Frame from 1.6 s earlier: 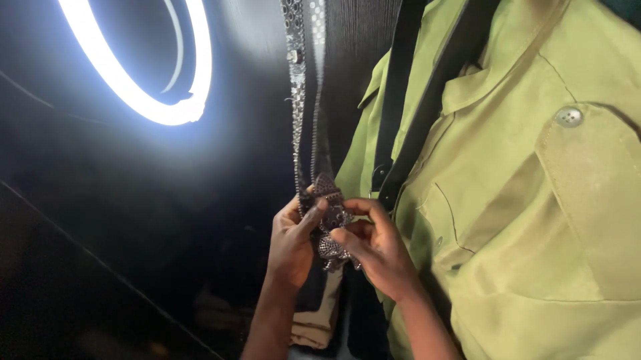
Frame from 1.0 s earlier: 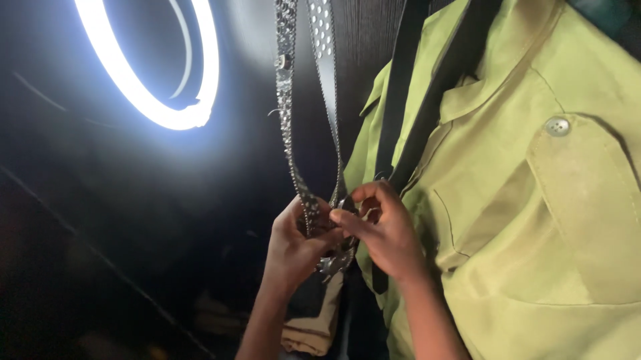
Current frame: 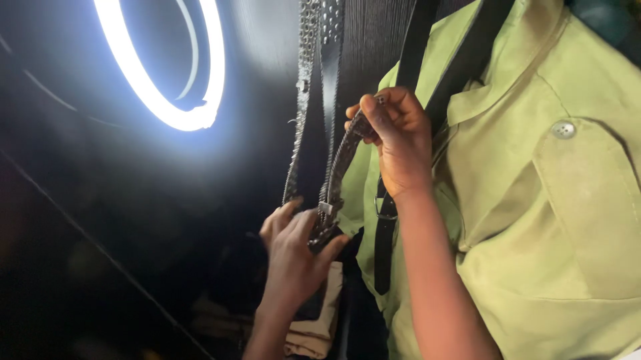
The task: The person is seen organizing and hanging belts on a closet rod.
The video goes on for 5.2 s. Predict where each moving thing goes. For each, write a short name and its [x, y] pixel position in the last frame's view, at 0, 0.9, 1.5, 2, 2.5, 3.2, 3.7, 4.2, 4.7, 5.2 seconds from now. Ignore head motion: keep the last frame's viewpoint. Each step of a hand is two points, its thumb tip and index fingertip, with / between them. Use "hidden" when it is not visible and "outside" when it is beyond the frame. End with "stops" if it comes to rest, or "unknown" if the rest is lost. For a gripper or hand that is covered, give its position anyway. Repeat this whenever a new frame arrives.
studded black belt: [301, 115] [302, 112] [322, 120] [290, 115] [326, 112] [346, 105] [333, 107] [328, 100] [340, 110] [341, 112]
left hand: [346, 243]/[322, 211] [331, 240]/[311, 220] [344, 269]/[338, 194] [326, 196]/[312, 169] [352, 220]/[346, 214] [357, 230]/[364, 215] [342, 216]/[330, 182] [330, 210]/[302, 178] [338, 200]/[335, 184] [340, 191]/[343, 188]
right hand: [368, 101]/[376, 101] [351, 162]/[366, 146] [357, 259]/[362, 213] [369, 244]/[375, 219] [390, 243]/[397, 221] [393, 230]/[404, 193] [351, 216]/[359, 186] [362, 221]/[360, 204] [350, 214]/[359, 196] [351, 236]/[360, 218]

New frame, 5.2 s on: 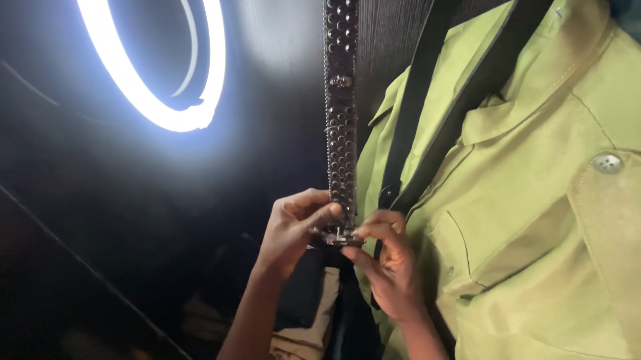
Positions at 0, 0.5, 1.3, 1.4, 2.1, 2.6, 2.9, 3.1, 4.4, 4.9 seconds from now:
studded black belt: [342, 120] [349, 123] [362, 120] [361, 119] [349, 117] [312, 120] [322, 124] [326, 123] [460, 23] [426, 65]
left hand: [336, 205]/[340, 201] [342, 230]/[347, 222] [347, 225]/[357, 214] [346, 226]/[356, 215] [359, 227]/[350, 197] [327, 215]/[321, 197] [339, 223]/[329, 205] [340, 218]/[317, 182] [476, 78]/[467, 21] [363, 149]/[336, 100]
right hand: [346, 253]/[356, 235] [367, 250]/[381, 228] [377, 247]/[390, 224] [377, 243]/[387, 220] [370, 228]/[372, 206] [349, 239]/[358, 192] [351, 201]/[349, 177] [350, 198]/[349, 179] [395, 204]/[386, 182] [366, 232]/[354, 215]

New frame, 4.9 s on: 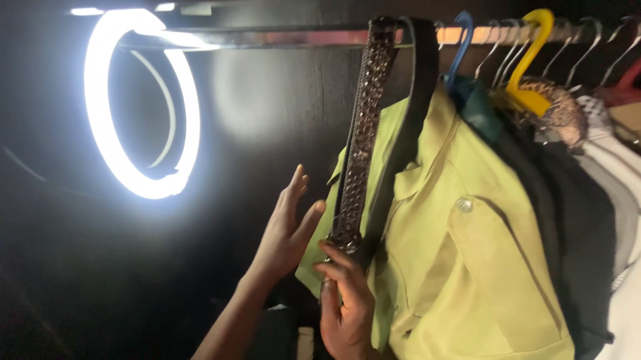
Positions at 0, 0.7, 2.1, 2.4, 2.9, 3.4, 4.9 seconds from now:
studded black belt: [364, 140] [388, 195] stops
left hand: [322, 205]/[298, 167] [201, 297]/[183, 264] unknown
right hand: [330, 278]/[318, 264] [217, 296]/[208, 272] unknown

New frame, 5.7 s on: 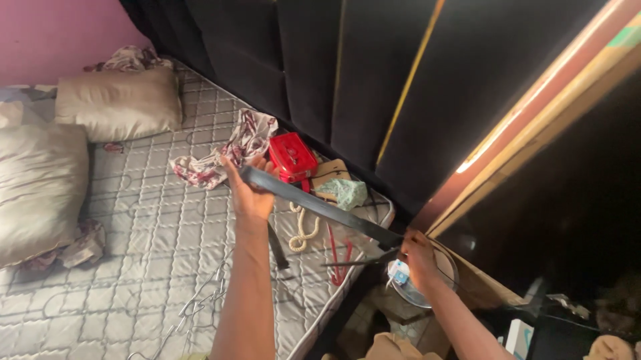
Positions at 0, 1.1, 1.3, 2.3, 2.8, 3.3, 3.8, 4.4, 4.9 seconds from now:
worn black belt with grey underside: [320, 208] [476, 207] [499, 206] outside outside outside outside outside outside
left hand: [220, 163]/[255, 159] [523, 240]/[501, 239] [500, 206]/[499, 194] outside [640, 307]/outside [496, 303]/[501, 298] outside/[636, 355] outside/[581, 336] outside
right hand: [403, 247]/[405, 243] [481, 216]/[490, 197] [539, 229]/[537, 222] outside outside unknown

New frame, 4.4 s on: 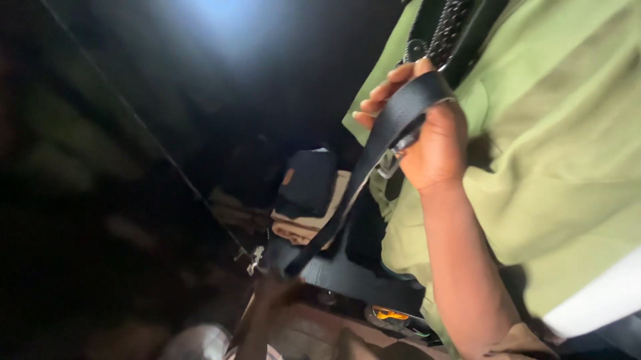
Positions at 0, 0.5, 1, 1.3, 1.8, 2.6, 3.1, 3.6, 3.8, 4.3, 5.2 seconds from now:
worn black belt with grey underside: [366, 165] [320, 168] [364, 81] outside outside outside outside outside outside outside outside
left hand: [302, 275]/[276, 256] [329, 236]/[325, 194] [378, 96]/[380, 99] [400, 29]/outside outside outside outside [341, 81]/[337, 66] [335, 110]/[331, 99] [303, 108]/[316, 111] [272, 71]/[269, 74]
right hand: [430, 68]/[398, 78] [319, 124]/[316, 130] [388, 92]/[399, 84] [413, 8]/outside outside outside outside outside [367, 34]/[365, 27] [358, 87]/[356, 82] [355, 140]/[357, 129]

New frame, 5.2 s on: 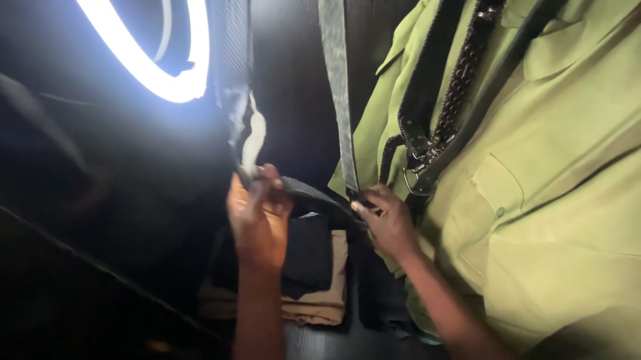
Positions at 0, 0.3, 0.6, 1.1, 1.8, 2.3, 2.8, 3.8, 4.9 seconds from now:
worn black belt with grey underside: [235, 95] [242, 94] [249, 99] [262, 106] [243, 111] [267, 121] [302, 121] [268, 107] [289, 112]
left hand: [272, 170]/[267, 171] [280, 160]/[269, 173] [287, 162]/[273, 173] [296, 170]/[280, 185] [291, 162]/[272, 174] [303, 166]/[287, 176] [330, 191]/[312, 181] [334, 224]/[331, 210] [348, 247]/[333, 213]
right hand: [354, 207]/[353, 195] [356, 219]/[350, 214] [354, 224]/[343, 219] [360, 221]/[345, 212] [355, 223]/[344, 216] [351, 225]/[336, 214] [375, 209]/[351, 203] [363, 244]/[347, 219] [352, 244]/[343, 228]

